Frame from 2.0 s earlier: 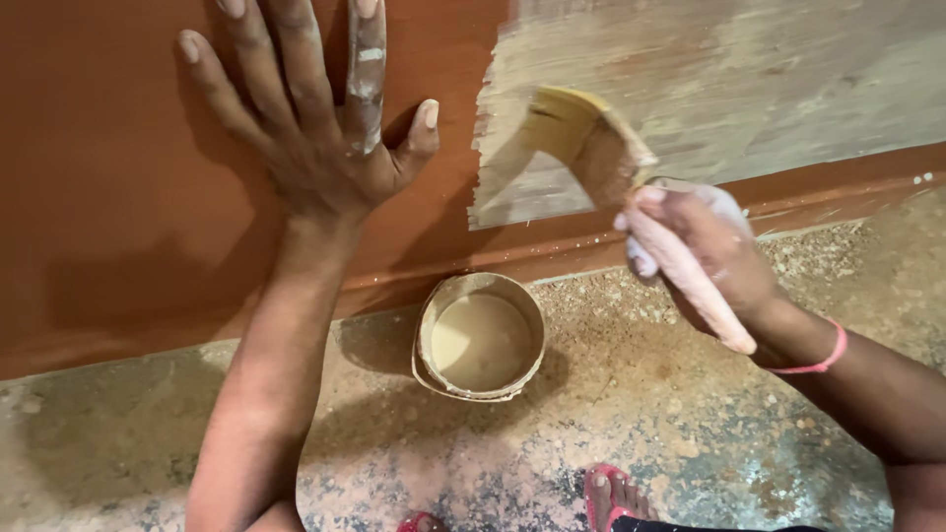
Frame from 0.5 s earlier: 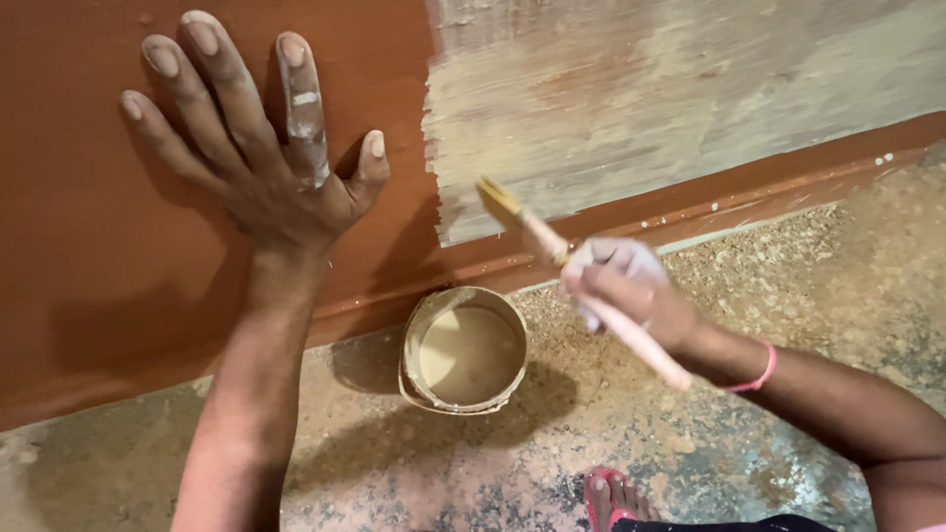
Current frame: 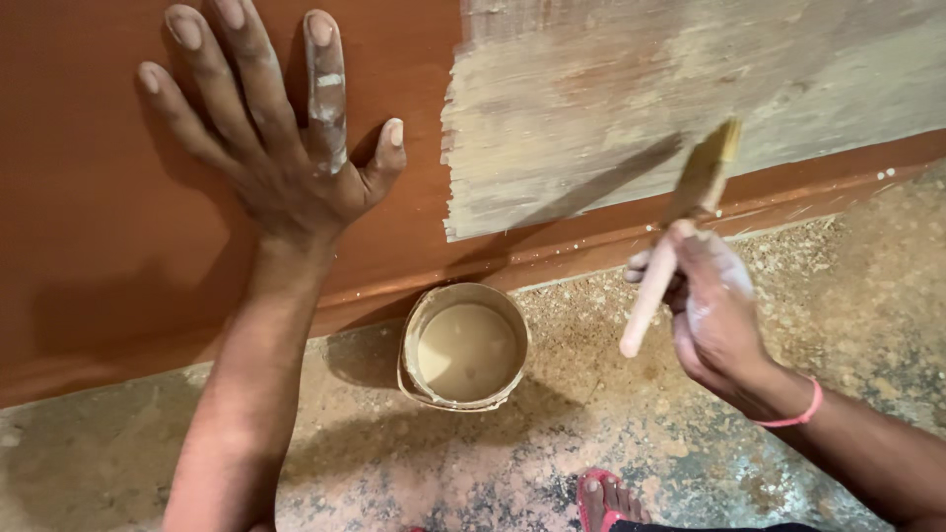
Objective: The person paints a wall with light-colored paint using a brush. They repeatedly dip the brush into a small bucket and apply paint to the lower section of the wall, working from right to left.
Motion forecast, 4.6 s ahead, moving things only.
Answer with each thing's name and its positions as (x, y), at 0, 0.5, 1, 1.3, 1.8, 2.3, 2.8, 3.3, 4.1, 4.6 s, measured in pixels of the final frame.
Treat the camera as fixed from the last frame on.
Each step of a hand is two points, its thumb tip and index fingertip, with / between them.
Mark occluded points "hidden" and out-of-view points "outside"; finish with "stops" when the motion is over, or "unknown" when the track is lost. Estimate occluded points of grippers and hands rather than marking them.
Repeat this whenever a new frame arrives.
paintbrush with pale pink handle: (681, 229) (599, 262) (702, 243) (592, 280) (729, 244) (587, 289) (700, 252) (654, 270) (639, 278) (675, 262)
right hand: (685, 233)/(662, 242) (613, 259)/(591, 280) (701, 247)/(685, 254) (600, 281)/(596, 294) (730, 240)/(705, 254) (594, 291)/(590, 307) (710, 251)/(687, 264) (661, 270)/(650, 285) (645, 276)/(632, 290) (683, 262)/(666, 276)

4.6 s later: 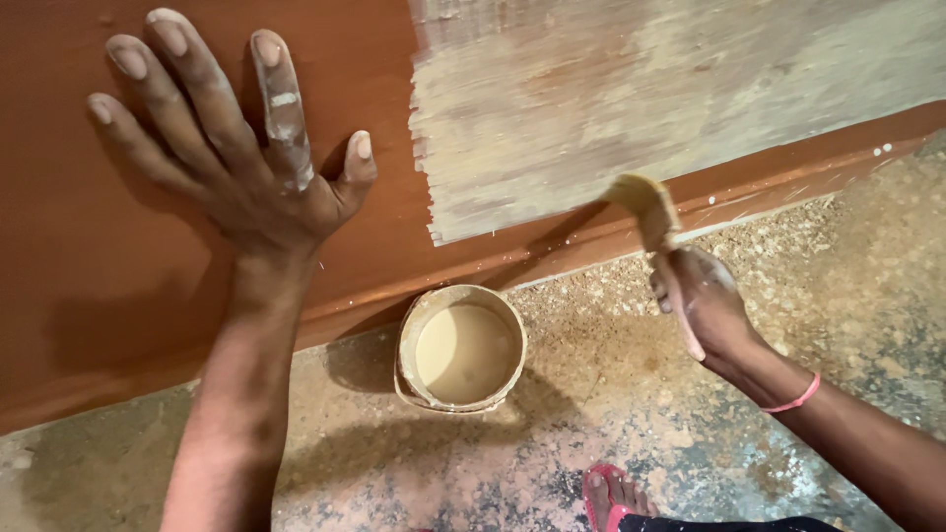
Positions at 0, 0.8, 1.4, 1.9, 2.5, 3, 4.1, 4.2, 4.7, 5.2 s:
paintbrush with pale pink handle: (664, 256) (552, 287) (471, 326) (491, 317) (501, 298) (517, 289) (543, 327) (520, 350) (463, 334) (504, 333)
right hand: (671, 255)/(655, 270) (553, 283)/(543, 291) (474, 329)/(477, 344) (488, 320)/(497, 338) (502, 301)/(507, 321) (516, 288)/(519, 307) (553, 337)/(550, 340) (542, 345)/(533, 339) (466, 371)/(447, 344) (521, 340)/(516, 337)

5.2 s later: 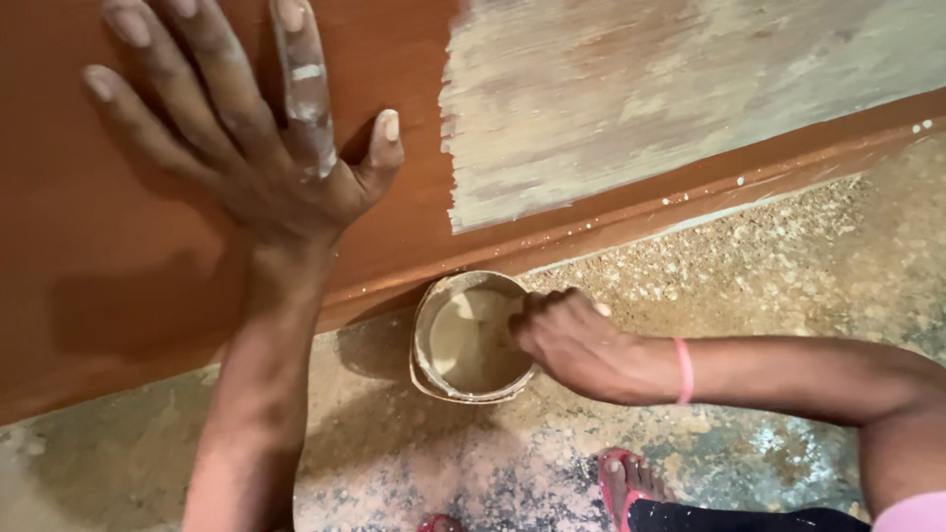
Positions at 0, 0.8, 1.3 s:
paintbrush with pale pink handle: (529, 322) (592, 334) (592, 345)
left hand: (355, 118)/(278, 3) (344, 127)/(252, 14) (356, 121)/(272, 7)
right hand: (547, 329)/(541, 326) (631, 330)/(623, 328) (589, 343)/(599, 340)

